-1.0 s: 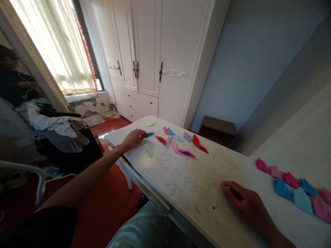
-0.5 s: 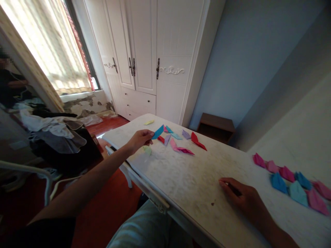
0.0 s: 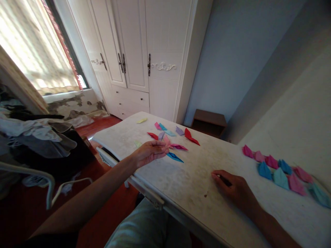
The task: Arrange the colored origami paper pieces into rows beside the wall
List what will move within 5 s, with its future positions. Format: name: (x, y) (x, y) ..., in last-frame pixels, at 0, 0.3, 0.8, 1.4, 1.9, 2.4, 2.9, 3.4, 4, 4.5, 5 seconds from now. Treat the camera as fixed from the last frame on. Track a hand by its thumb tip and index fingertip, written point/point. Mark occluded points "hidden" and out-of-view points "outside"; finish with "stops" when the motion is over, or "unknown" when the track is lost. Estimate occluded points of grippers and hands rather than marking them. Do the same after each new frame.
long blue origami boat: (174, 157) (190, 161) (252, 175) (325, 218) (328, 215) outside (328, 216) stops
lavender origami boat: (179, 131) (179, 131) (179, 131) (179, 131) (179, 131) (179, 131) (179, 131) (179, 131) (179, 130) (177, 130) (203, 151)
left hand: (165, 150)/(165, 145) (181, 150)/(178, 146) (235, 166)/(231, 162) (308, 203)/(306, 200) (322, 219)/(319, 212) (326, 215)/(317, 209) (276, 186)/(276, 182) (181, 130)/(180, 125) (176, 129)/(177, 127) (174, 127)/(175, 127) (203, 145)/(203, 143)
right hand: (214, 175)/(211, 175) (217, 176)/(212, 176) (277, 191)/(268, 190) outside outside/(324, 231) (330, 228)/(315, 225) (328, 230)/(314, 227) (248, 188)/(242, 190) (196, 161)/(193, 163) (190, 156)/(187, 154) (203, 153)/(200, 153)

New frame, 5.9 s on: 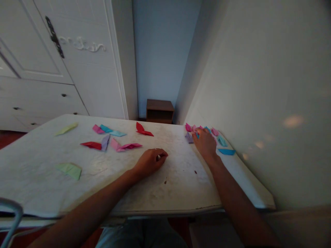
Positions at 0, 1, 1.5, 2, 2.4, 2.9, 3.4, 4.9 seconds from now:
short red origami boat: (140, 127) (140, 127) (140, 127) (140, 129) (140, 130) (136, 123) (176, 127) (182, 133)
left hand: (164, 158)/(167, 158) (164, 160)/(168, 160) (164, 160)/(168, 161) (145, 129)/(147, 128) (142, 126)/(136, 127) (139, 121)/(135, 121) (175, 123)/(173, 123) (166, 143)/(168, 142)
right hand: (193, 133)/(195, 131) (181, 143)/(186, 141) (184, 143)/(187, 144) (171, 147)/(173, 152) (165, 152)/(167, 157) (163, 154)/(166, 159) stops

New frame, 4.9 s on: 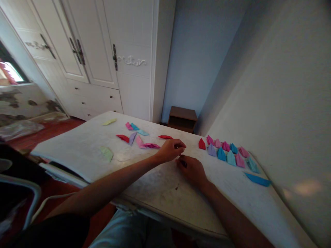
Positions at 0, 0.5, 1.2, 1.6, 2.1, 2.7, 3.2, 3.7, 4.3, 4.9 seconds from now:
long magenta origami boat: (151, 146) (151, 146) (146, 148) (162, 148) (208, 159) (227, 167) (225, 163) (228, 168) (230, 167) (232, 169)
left hand: (183, 150)/(185, 149) (152, 168)/(156, 167) (151, 168)/(156, 166) (152, 167)/(155, 166) (155, 169)/(156, 166) (157, 169)/(155, 165) (156, 169)/(155, 165) (156, 170)/(155, 165) (156, 168)/(155, 165) (152, 165)/(153, 163)
right hand: (178, 161)/(179, 164) (175, 155)/(176, 158) (151, 149)/(150, 148) (165, 148)/(160, 146) (213, 161)/(206, 157) (221, 174)/(228, 168) (218, 170)/(228, 162) (219, 173)/(226, 167) (223, 175)/(230, 168) (199, 169)/(198, 174)

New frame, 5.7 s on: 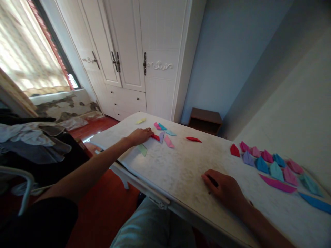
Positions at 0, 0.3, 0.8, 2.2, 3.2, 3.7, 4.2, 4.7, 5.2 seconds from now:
long red origami boat: (155, 136) (152, 134) (181, 135) (246, 167) (244, 167) stops
long red origami boat: (193, 139) (193, 139) (193, 139) (193, 139) (193, 139) (193, 139) (189, 140) (204, 151) (287, 201)
left hand: (151, 136)/(153, 136) (148, 136)/(151, 135) (176, 134)/(176, 136) (246, 170)/(245, 165) (218, 166)/(217, 164) (182, 159)/(182, 159) (181, 159)/(183, 159) (183, 160)/(183, 160) (185, 164)/(184, 162)
right hand: (204, 176)/(206, 183) (204, 177)/(207, 183) (205, 177)/(206, 182) (210, 186)/(209, 187) (211, 186)/(208, 184) (206, 164)/(202, 157) (193, 142)/(191, 141) (210, 153)/(204, 151) (311, 209)/(286, 196)

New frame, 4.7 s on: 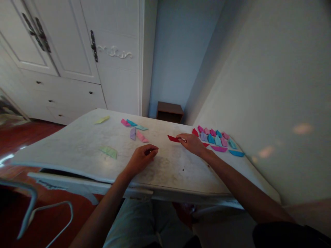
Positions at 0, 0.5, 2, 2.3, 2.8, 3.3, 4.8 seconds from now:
long red origami boat: (175, 139) (225, 158) (241, 159) stops
light green origami boat: (109, 152) (109, 152) (109, 152) (109, 152) (110, 154) (105, 147) (180, 133)
left hand: (158, 151)/(158, 151) (161, 154)/(159, 153) (162, 155)/(160, 153) (150, 148)/(151, 147) (111, 157)/(111, 147) (99, 152)/(101, 154) (179, 139)/(181, 137)
right hand: (179, 139)/(174, 139) (235, 158)/(224, 155) (228, 158)/(226, 159) (190, 156)/(198, 165) (176, 157)/(183, 163) (176, 158)/(182, 164) (177, 158)/(179, 161)

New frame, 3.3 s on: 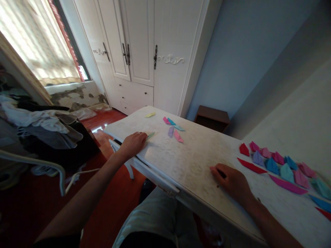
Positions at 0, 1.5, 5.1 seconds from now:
light green origami boat: (149, 136) (221, 142) (285, 192)
left hand: (146, 138)/(146, 140) (220, 149)/(223, 147) (262, 179)/(261, 177)
right hand: (211, 168)/(218, 178) (213, 169)/(214, 173) (215, 174)/(212, 166)

